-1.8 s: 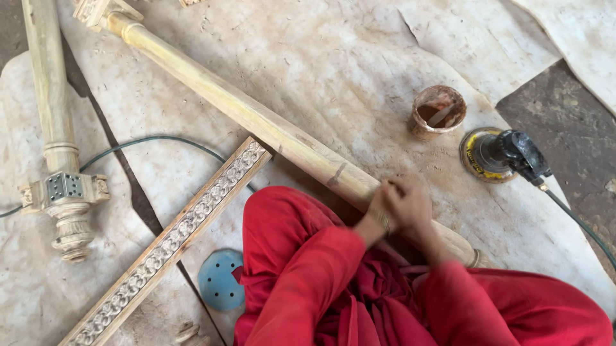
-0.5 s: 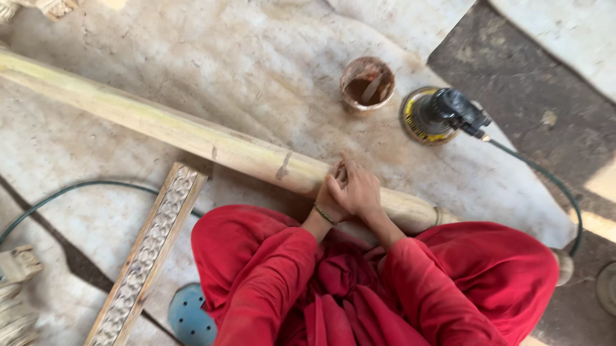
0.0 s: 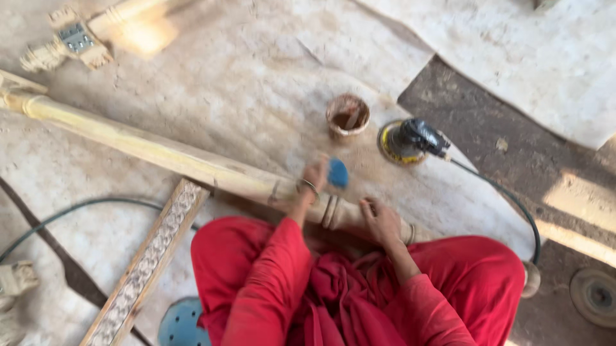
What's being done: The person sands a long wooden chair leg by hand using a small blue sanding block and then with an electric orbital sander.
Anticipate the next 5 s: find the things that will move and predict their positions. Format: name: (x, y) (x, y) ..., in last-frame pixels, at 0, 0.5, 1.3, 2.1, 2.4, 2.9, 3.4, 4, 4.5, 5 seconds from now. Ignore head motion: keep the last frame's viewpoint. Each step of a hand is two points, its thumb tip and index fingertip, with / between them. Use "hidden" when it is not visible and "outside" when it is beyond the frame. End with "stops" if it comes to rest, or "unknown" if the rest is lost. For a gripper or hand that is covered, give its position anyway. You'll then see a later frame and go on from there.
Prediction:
folded blue sanding disc: (337, 173) (345, 202) (352, 207) (344, 211) (352, 189) (338, 203) (349, 196) (348, 197) (260, 197) (274, 180)
left hand: (326, 154)/(332, 170) (350, 213)/(341, 187) (354, 205)/(345, 204) (353, 219)/(344, 196) (359, 187)/(346, 190) (353, 214)/(344, 195) (358, 197)/(345, 199) (355, 190)/(343, 192) (235, 184)/(262, 178) (245, 179)/(269, 166)
right hand: (363, 200)/(369, 194) (367, 190)/(362, 196) (367, 188)/(367, 186) (364, 236)/(365, 214) (363, 231)/(367, 209) (361, 233)/(363, 212) (360, 230)/(362, 209) (359, 223)/(362, 202) (359, 227)/(357, 204) (361, 228)/(358, 203)

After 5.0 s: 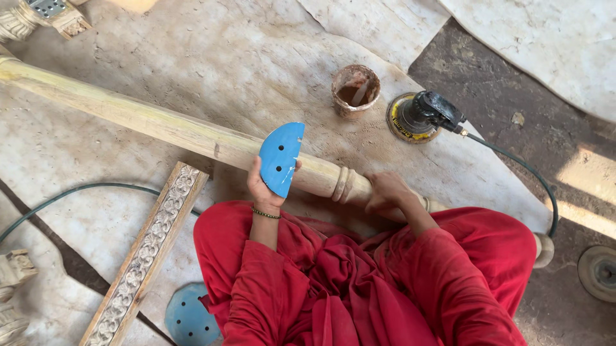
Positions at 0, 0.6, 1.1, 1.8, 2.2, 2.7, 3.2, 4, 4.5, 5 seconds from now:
long turned wooden leg: (269, 161) (285, 170) (281, 172) (278, 168) (282, 169) (283, 160) (280, 163) (277, 169) (274, 170) (283, 174)
folded blue sanding disc: (281, 159) (342, 171) (345, 185) (349, 185) (351, 185) (349, 182) (347, 180) (355, 190) (357, 189) (352, 208)
left hand: (251, 156)/(276, 144) (336, 181)/(337, 156) (340, 195)/(356, 177) (360, 184)/(354, 179) (361, 200)/(357, 182) (368, 163)/(356, 166) (346, 204)/(359, 185) (355, 194)/(363, 186) (360, 187)/(364, 181) (339, 218)/(358, 188)
right hand: (369, 210)/(365, 185) (379, 226)/(365, 202) (359, 222)/(362, 190) (364, 214)/(366, 192) (365, 216)/(366, 193) (368, 204)/(362, 186) (368, 217)/(358, 196) (357, 216)/(367, 195) (355, 221)/(366, 197) (362, 223)/(360, 196)

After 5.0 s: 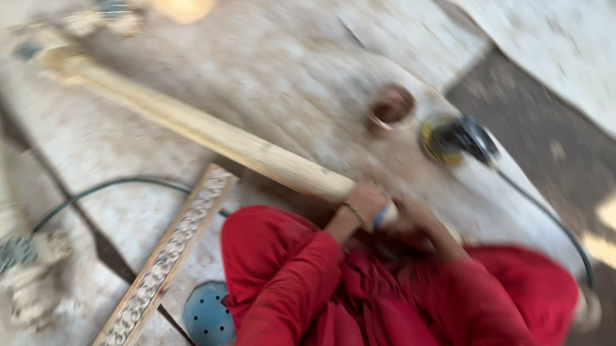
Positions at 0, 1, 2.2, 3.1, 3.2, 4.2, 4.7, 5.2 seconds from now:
long turned wooden leg: (313, 179) (322, 180) (324, 169) (303, 159) (306, 159) (313, 158) (178, 126) (240, 151)
folded blue sanding disc: (381, 216) (390, 229) (408, 186) hidden hidden hidden hidden hidden
left hand: (367, 226)/(388, 197) (400, 267)/(398, 215) (357, 190)/(347, 141) (344, 150)/(341, 159) (344, 148)/(340, 158) (313, 161)/(312, 172) (279, 214)/(279, 223) (255, 217)/(257, 225)
right hand: (390, 233)/(390, 205) (389, 229)/(386, 210) (361, 197)/(386, 174) (357, 187)/(382, 167) (363, 175)/(386, 169) (374, 200)/(393, 182) (323, 246)/(340, 224) unknown

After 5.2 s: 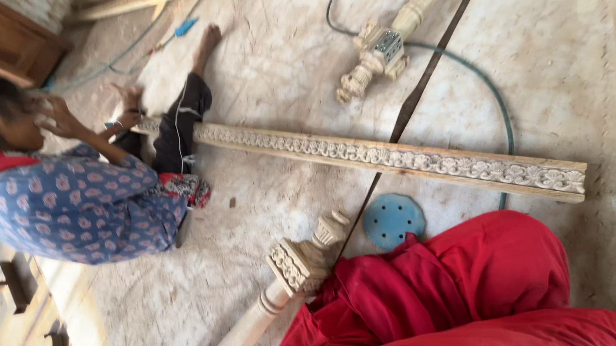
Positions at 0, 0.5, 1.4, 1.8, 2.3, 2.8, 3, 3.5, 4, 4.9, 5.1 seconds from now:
long turned wooden leg: (605, 174) (599, 251) outside outside outside outside outside outside outside outside outside
left hand: (504, 219)/(488, 222) outside outside outside outside outside outside outside outside outside outside

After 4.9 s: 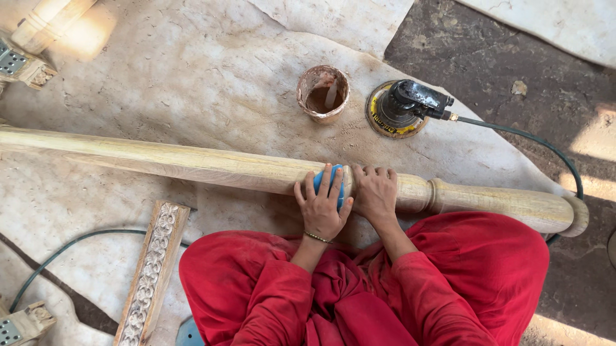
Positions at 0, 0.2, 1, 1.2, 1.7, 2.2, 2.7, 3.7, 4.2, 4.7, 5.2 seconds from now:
long turned wooden leg: (279, 174) (279, 175) (283, 165) (283, 160) (288, 156) (284, 165) (263, 160) (260, 151) stops
folded blue sanding disc: (329, 185) (325, 171) (337, 188) (325, 154) (342, 183) (324, 161) (296, 244) outside (221, 235) (250, 160) (251, 147)
left hand: (349, 197)/(341, 169) (343, 175)/(339, 158) (350, 149)/(344, 154) (350, 163)/(344, 153) (355, 144)/(348, 141) (351, 169)/(343, 160) (318, 242)/(320, 220) outside (196, 250)/(172, 194) (233, 164)/(230, 137) (234, 150)/(233, 128)
right hand: (353, 194)/(354, 165) (355, 192)/(354, 165) (357, 188)/(360, 162) (353, 191)/(358, 161) (354, 170)/(354, 152) (351, 175)/(354, 159) (356, 205)/(352, 164) (349, 277)/(342, 257) (334, 344)/(328, 332) (350, 174)/(353, 142) (324, 252)/(317, 218)

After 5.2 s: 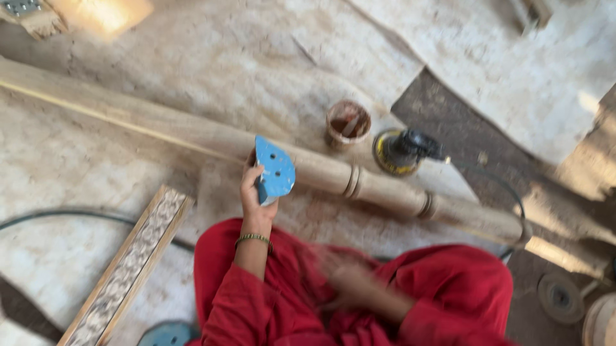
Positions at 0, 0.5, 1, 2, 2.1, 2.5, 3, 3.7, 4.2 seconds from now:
long turned wooden leg: (296, 166) (296, 166) (296, 166) (296, 166) (296, 166) (304, 176) (300, 177) (295, 185) (295, 185)
folded blue sanding disc: (274, 171) (266, 184) (258, 221) (256, 177) (254, 180) (267, 186) (255, 178) (264, 174) (270, 171)
left hand: (259, 170)/(257, 150) (242, 189)/(246, 163) (232, 230)/(229, 189) (242, 178)/(240, 156) (241, 180)/(239, 158) (256, 185)/(250, 163) (246, 178)/(237, 158) (253, 174)/(245, 152) (259, 173)/(251, 150)
right hand: (324, 293)/(320, 256) outside/(277, 318) (348, 278)/(353, 263) (358, 200)/(367, 175) (342, 244)/(336, 219) (379, 218)/(375, 180) (381, 216)/(380, 185) (380, 221)/(377, 192) (385, 214)/(365, 200)

